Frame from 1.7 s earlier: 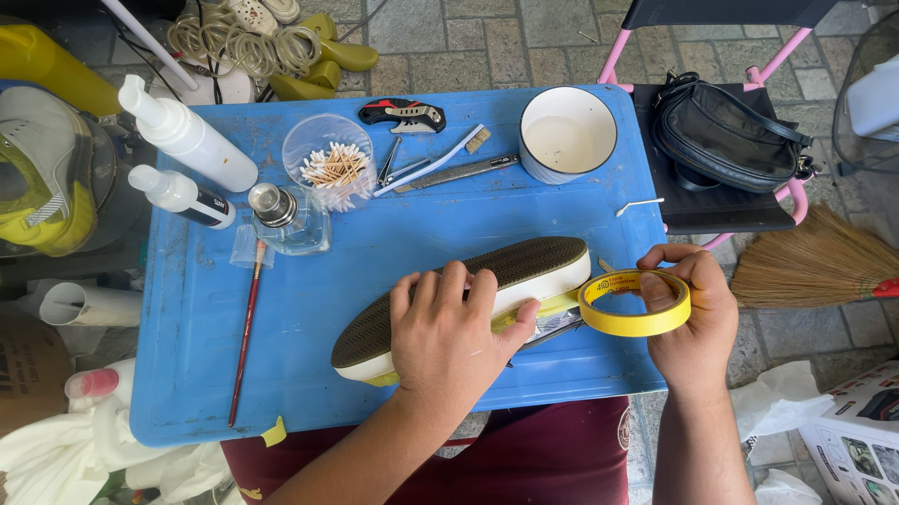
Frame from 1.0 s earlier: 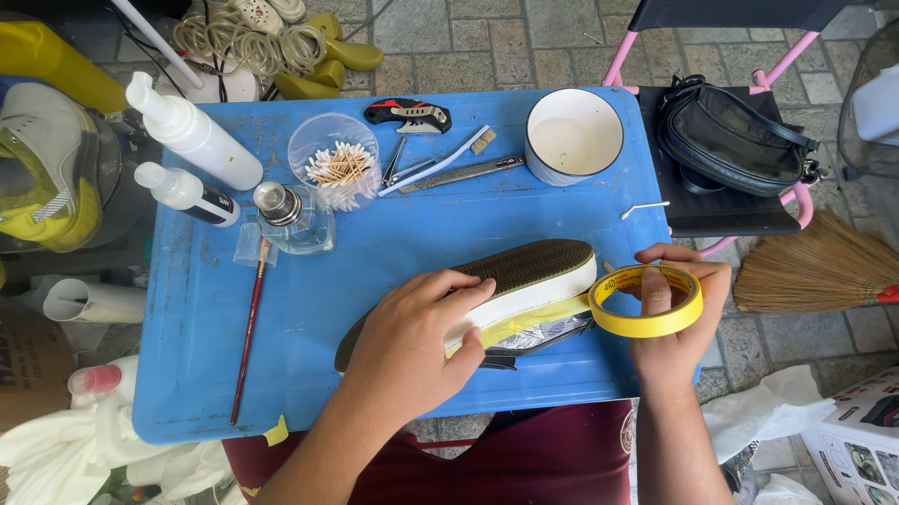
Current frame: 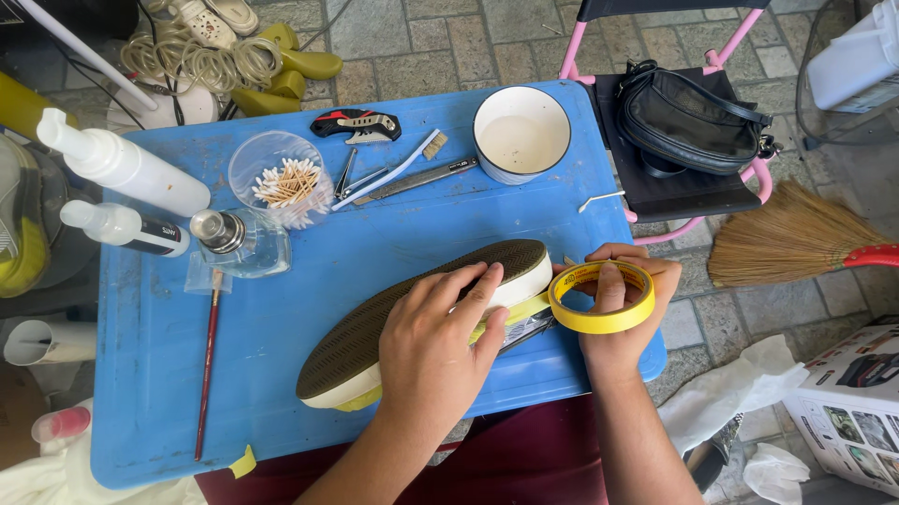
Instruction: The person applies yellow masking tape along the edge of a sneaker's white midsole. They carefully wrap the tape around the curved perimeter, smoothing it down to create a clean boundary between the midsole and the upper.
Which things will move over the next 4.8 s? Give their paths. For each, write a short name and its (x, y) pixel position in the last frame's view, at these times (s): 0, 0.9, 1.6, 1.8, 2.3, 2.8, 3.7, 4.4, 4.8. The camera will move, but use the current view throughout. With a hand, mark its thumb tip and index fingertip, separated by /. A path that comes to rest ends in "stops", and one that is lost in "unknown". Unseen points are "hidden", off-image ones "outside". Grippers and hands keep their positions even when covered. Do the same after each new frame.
black sneaker with white midsole: (428, 325) (435, 323) (436, 326) (437, 327) (444, 331) (465, 342) (509, 496) stops
yellow masking tape roll: (603, 296) (603, 286) (600, 283) (599, 281) (599, 282) (605, 301) (582, 419) (573, 410) (557, 412)
left hand: (499, 309)/(495, 267) (499, 319)/(494, 269) (529, 305)/(499, 277) (534, 295)/(495, 293) (516, 313)/(515, 246) (550, 359)/(540, 254) outside/(516, 389) outside/(517, 397) (522, 468)/(508, 395)
right hand: (607, 268)/(629, 264) (618, 258)/(633, 262) (614, 256)/(623, 256) (612, 259)/(622, 250) (585, 263)/(620, 250) (589, 267)/(572, 258) (559, 374)/(549, 370) (555, 368)/(547, 364) (545, 369)/(540, 372)

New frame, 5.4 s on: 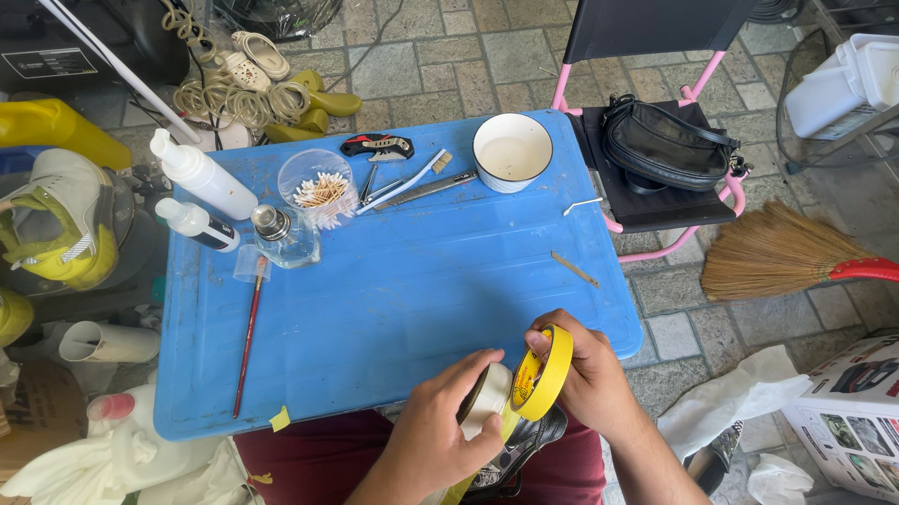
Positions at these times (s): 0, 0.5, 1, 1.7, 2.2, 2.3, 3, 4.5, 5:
black sneaker with white midsole: (499, 440) (491, 442) (494, 449) (497, 451) (498, 453) (498, 453) (502, 451) (501, 462) (437, 468)
yellow masking tape roll: (542, 373) (541, 375) (551, 374) (554, 372) (548, 367) (548, 367) (533, 370) (530, 381) (493, 393)
left hand: (498, 418)/(499, 350) (508, 429)/(497, 357) (513, 461)/(502, 371) (515, 473)/(504, 380) (514, 478)/(505, 385) (513, 474)/(505, 386) (495, 420)/(487, 386) (491, 443)/(483, 406) (436, 439)/(442, 412)
right hand: (532, 334)/(529, 340) (531, 339)/(530, 344) (533, 338)/(530, 345) (542, 335)/(537, 345) (536, 334)/(531, 345) (536, 335)/(532, 346) (524, 339)/(524, 349) (521, 348)/(519, 356) (506, 374)/(485, 388)

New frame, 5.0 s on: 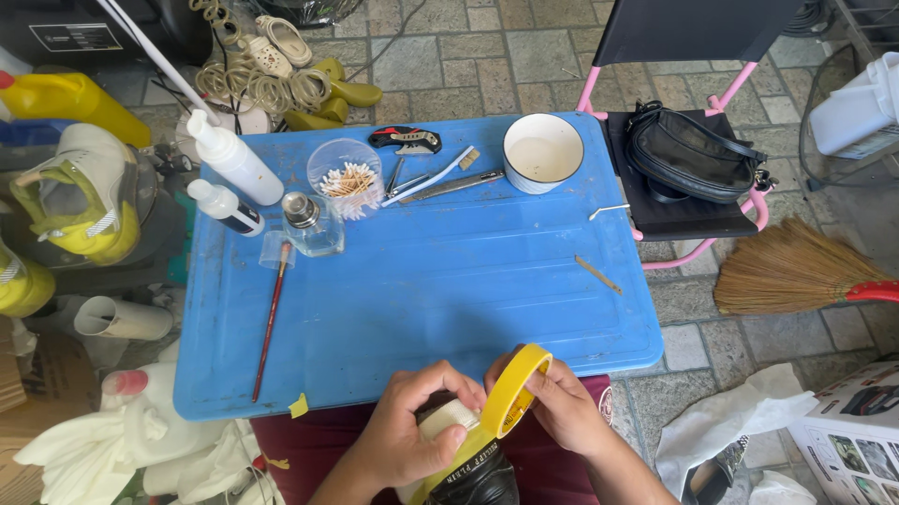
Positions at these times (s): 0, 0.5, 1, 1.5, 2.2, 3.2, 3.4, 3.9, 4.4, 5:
black sneaker with white midsole: (461, 460) (458, 487) (502, 492) (535, 481) (537, 487) (537, 496) (539, 494) (537, 489) stops
yellow masking tape roll: (515, 390) (544, 454) (575, 442) (612, 437) (584, 416) (577, 420) (577, 418) (577, 414) (576, 407) (575, 405)
left hand: (461, 432)/(467, 406) (453, 461)/(473, 448) outside/(502, 446) outside/(528, 434) outside/(525, 443) (539, 488)/(518, 447) (539, 481)/(518, 445) (532, 471)/(518, 440) (515, 469)/(524, 441) (526, 477)/(522, 439)
right hand: (529, 372)/(507, 385) (552, 436)/(541, 441) (563, 446)/(579, 421) (581, 405)/(608, 397) (554, 390)/(580, 382) (553, 396)/(574, 388) (553, 395)/(575, 388) (555, 390)/(577, 384) stops

